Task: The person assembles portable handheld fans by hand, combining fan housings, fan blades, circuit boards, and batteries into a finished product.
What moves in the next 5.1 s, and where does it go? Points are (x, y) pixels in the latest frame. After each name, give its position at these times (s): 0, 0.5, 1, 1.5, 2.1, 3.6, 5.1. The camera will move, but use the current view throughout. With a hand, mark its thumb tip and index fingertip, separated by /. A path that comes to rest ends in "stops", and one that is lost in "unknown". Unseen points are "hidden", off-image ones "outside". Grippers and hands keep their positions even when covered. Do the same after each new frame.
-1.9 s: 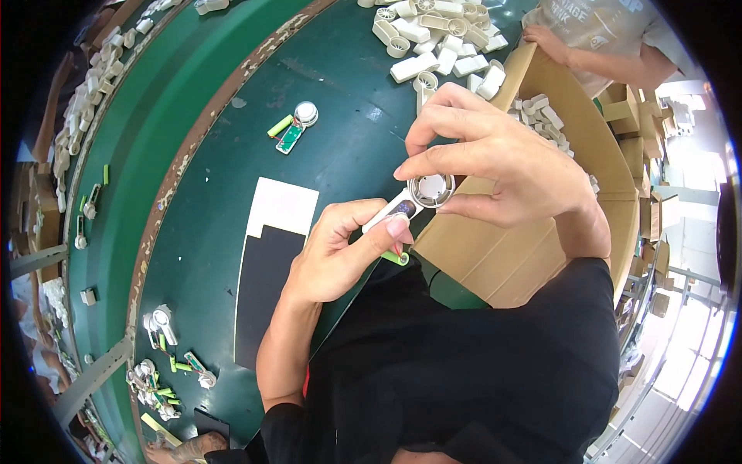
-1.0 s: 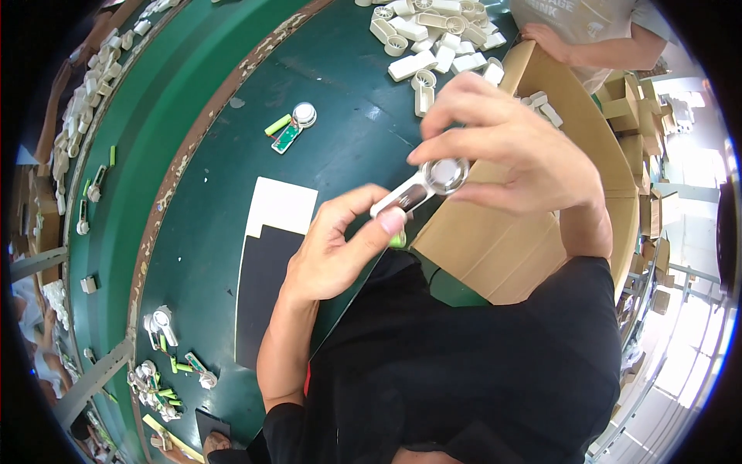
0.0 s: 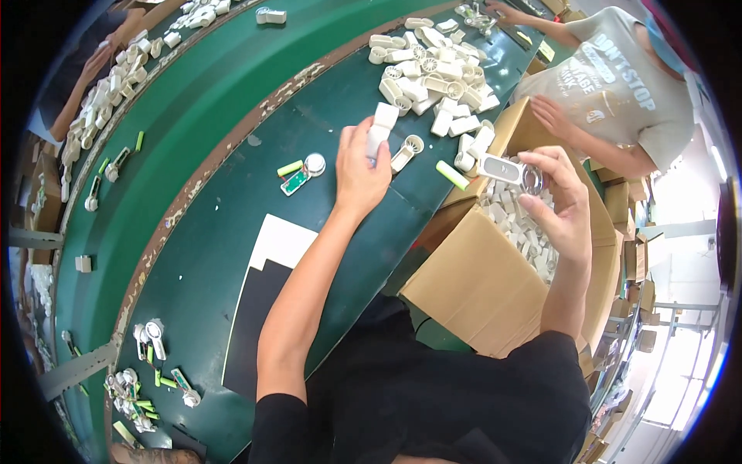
fan front assembly with circuit board and green battery: (512, 173) (387, 183) (308, 269) (235, 315) (227, 307) (246, 270) hidden
white fan rear housing: (380, 130) (230, 287) (207, 314) (221, 322) (228, 318) (215, 318) (233, 313)
left hand: (382, 145)/(373, 125) (274, 279)/(239, 256) (218, 300)/(240, 281) (230, 304)/(254, 282) (235, 303)/(260, 283) (249, 315)/(233, 277) (274, 317)/(248, 282)
right hand: (518, 203)/(522, 159) (416, 206)/(390, 158) (345, 248)/(285, 249) (243, 290)/(211, 306) (229, 272)/(196, 296) (266, 260)/(223, 257) (266, 293)/(265, 288)

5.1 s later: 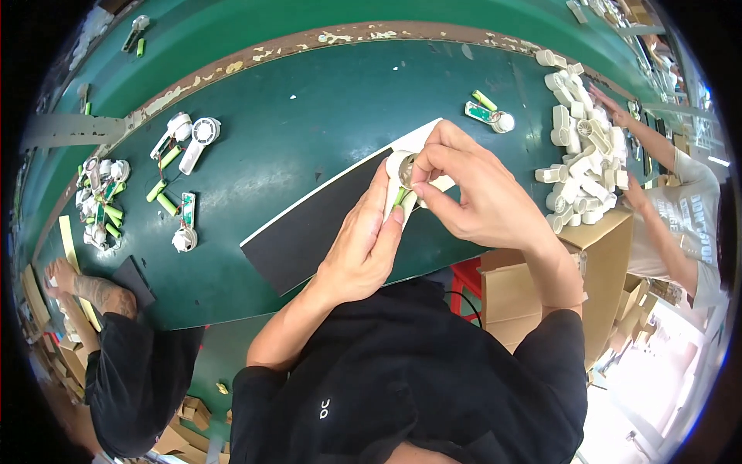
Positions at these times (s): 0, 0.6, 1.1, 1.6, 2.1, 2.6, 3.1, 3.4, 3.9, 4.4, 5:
fan front assembly with circuit board and green battery: hidden (389, 158) (383, 161) hidden hidden hidden hidden hidden (411, 158) (415, 186) (408, 176)
white fan rear housing: (400, 183) (355, 158) (354, 156) (369, 161) (376, 157) (361, 152) (364, 149) (360, 149) (378, 139) (381, 158) (368, 161)
small black foam pad: hidden (413, 164) (415, 173) (384, 200) (384, 194) hidden hidden hidden hidden (389, 180) (367, 176)
left hand: (396, 215)/(389, 159) (357, 171)/(368, 151) (355, 169)/(366, 151) (366, 194)/(351, 139) (374, 196)/(356, 133) (375, 192)/(347, 132) (376, 184)/(345, 128) (370, 184)/(351, 131) (380, 181)/(370, 122) (389, 184)/(386, 149) (369, 175)/(376, 154)
right hand: (425, 189)/(430, 184) (421, 175)/(417, 155) (422, 173)/(426, 164) (407, 201)/(412, 190) (401, 186)/(408, 182) (382, 176)/(384, 171) (381, 176)/(378, 175) (378, 174)/(377, 171) (423, 202)/(392, 158) (439, 198)/(438, 133) (434, 175)/(437, 153)

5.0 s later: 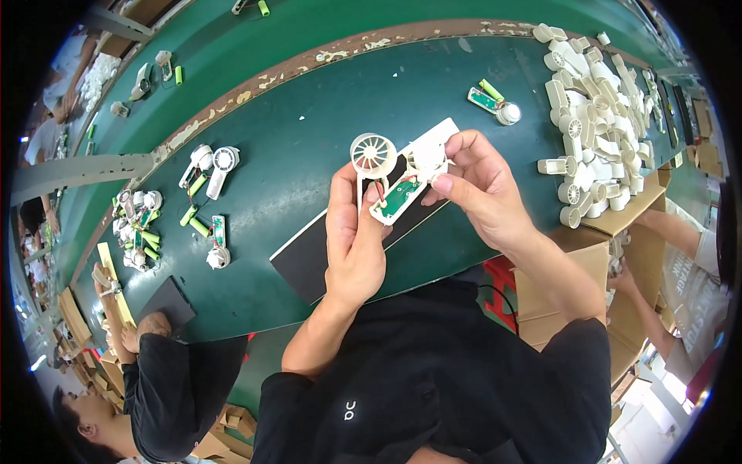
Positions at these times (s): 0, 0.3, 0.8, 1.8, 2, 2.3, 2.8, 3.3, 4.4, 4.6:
fan front assembly with circuit board and green battery: (412, 181) (421, 183) (429, 175) (442, 180) (443, 181) (446, 171) (475, 169) (476, 195) (394, 170) (362, 167)
white fan rear housing: (371, 172) (366, 174) (356, 170) (406, 169) (404, 176) (407, 176) (441, 176) (460, 190) (383, 163) (348, 159)
small black foam pad: (371, 186) (383, 197) (384, 198) hidden hidden hidden hidden hidden hidden hidden
left hand: (373, 185)/(378, 163) (384, 207)/(388, 161) (390, 195)/(399, 177) (399, 204)/(402, 159) (412, 205)/(409, 160) (410, 207)/(397, 150) (415, 209)/(383, 139) (429, 224)/(423, 157) (406, 194)/(402, 170) (390, 185)/(385, 162)
right hand: (437, 177)/(439, 154) (458, 172)/(450, 136) (466, 178)/(451, 139) (443, 207)/(437, 158) (439, 203)/(435, 157) (439, 193)/(437, 153) (436, 187)/(428, 146) (435, 169)/(424, 135) (525, 128)/(495, 135) (616, 168)/(555, 143)

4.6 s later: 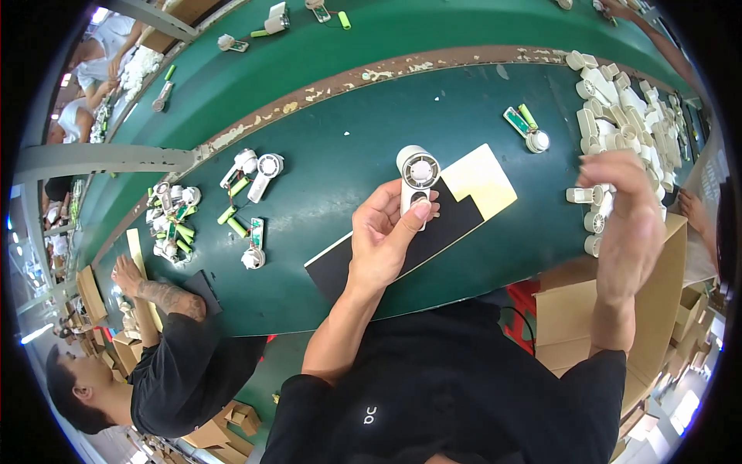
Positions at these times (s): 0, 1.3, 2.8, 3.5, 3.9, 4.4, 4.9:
fan front assembly with circuit board and green battery: (419, 186) outside outside outside outside hidden hidden
white fan rear housing: (408, 177) outside outside outside outside hidden hidden
fan front assembly with circuit board and green battery: (526, 130) (526, 130) (550, 177) (556, 183) (531, 157) (525, 149) (527, 146)
left hand: (429, 203)/(424, 180) outside (503, 150)/(494, 129) (536, 224)/(535, 193) (526, 188)/(517, 187) stops
right hand: (635, 199)/(582, 173) (536, 181)/(571, 126) (568, 206)/(561, 173) (568, 171)/(565, 164) (543, 161)/(546, 152) (537, 151)/(540, 143) (540, 148)/(544, 147)

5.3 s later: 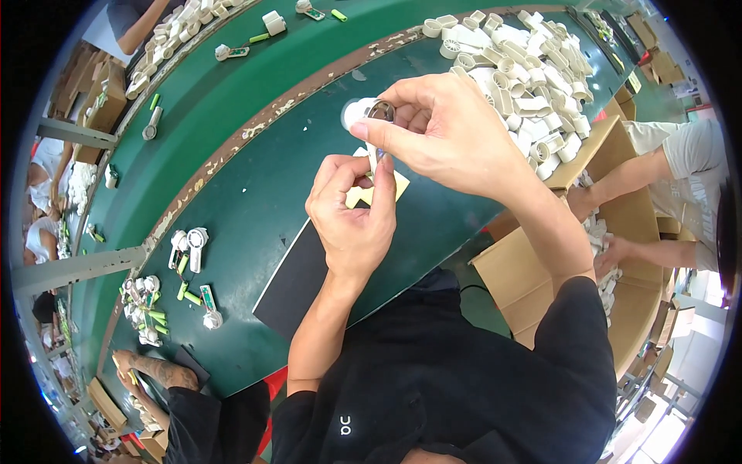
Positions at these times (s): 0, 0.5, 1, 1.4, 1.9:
fan front assembly with circuit board and green battery: (372, 132) (424, 106) (533, 75) (502, 81) (414, 135)
white fan rear housing: hidden hidden (490, 140) (358, 164) (294, 200)
left hand: (389, 165)/(380, 167) (384, 149)/(362, 122) (488, 155)/(479, 136) (381, 161)/(372, 145) (273, 203)/(298, 182)
right hand: (368, 129)/(395, 133) (427, 95)/(438, 103) (551, 102)/(551, 69) (529, 113)/(521, 69) (468, 167)/(434, 113)

